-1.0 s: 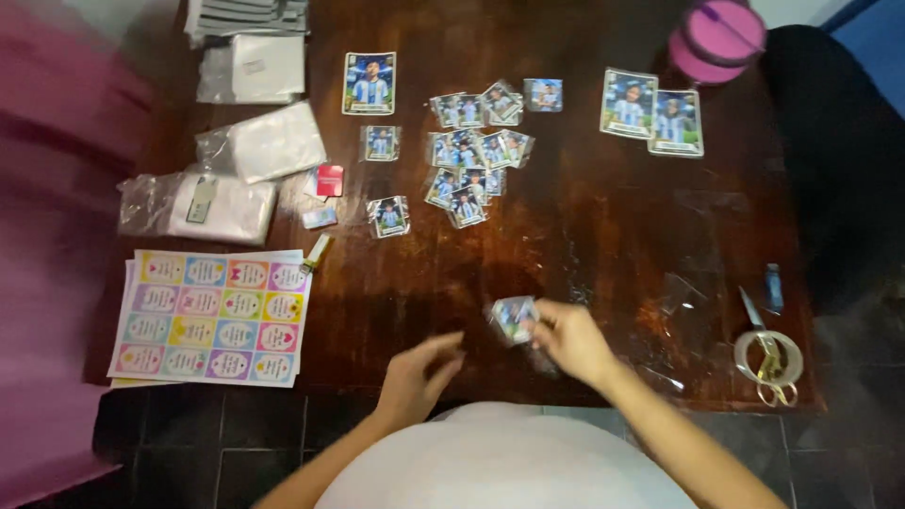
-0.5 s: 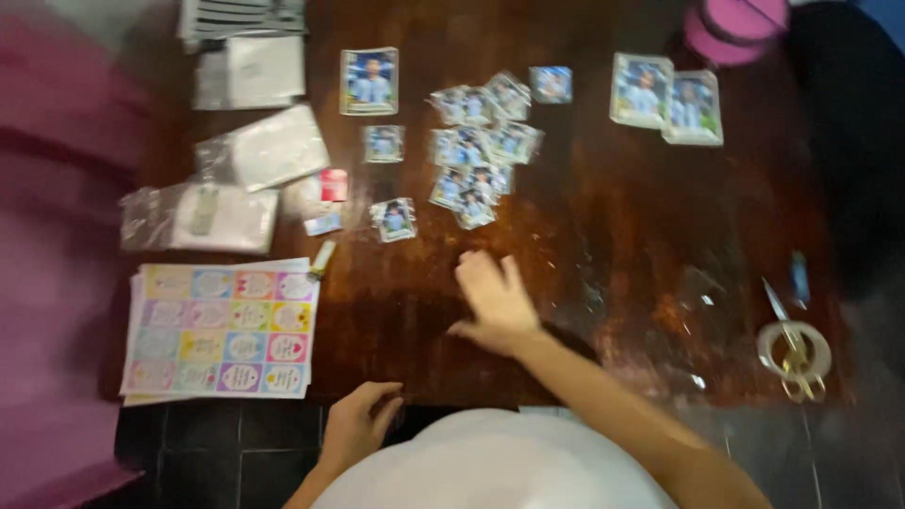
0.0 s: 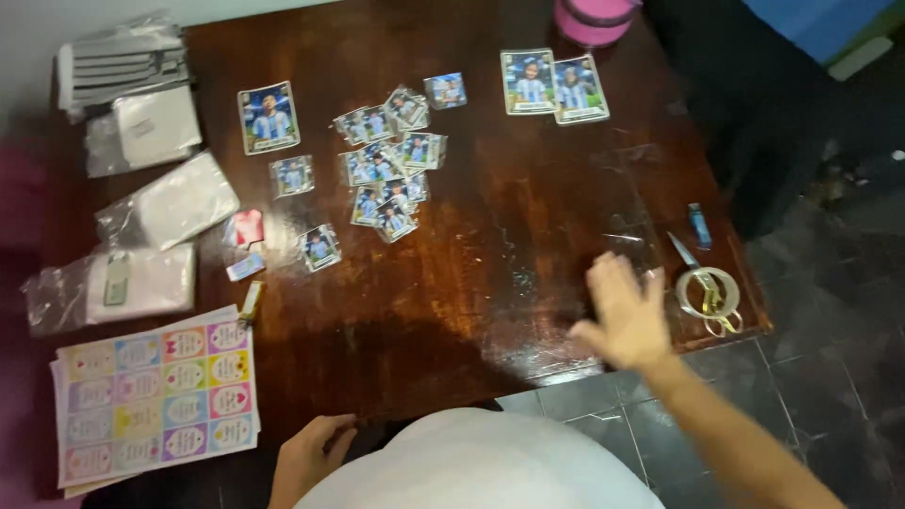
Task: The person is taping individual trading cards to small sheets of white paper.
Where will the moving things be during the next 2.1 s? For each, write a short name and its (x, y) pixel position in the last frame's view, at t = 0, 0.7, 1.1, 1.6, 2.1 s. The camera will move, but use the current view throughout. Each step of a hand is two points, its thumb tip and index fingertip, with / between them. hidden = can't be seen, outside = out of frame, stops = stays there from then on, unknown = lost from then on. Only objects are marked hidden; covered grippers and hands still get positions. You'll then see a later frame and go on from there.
roll of clear tape: (707, 293) (707, 293) (702, 291) (673, 242) (561, 228)
left hand: (352, 431)/(348, 415) (361, 451)/(354, 435) (359, 438)/(353, 423) (372, 434)/(366, 418) (364, 467)/(355, 454)
right hand: (567, 330)/(598, 263) (552, 333)/(552, 286) (682, 315)/(703, 295) (663, 268)/(675, 265) (552, 251)/(565, 247)

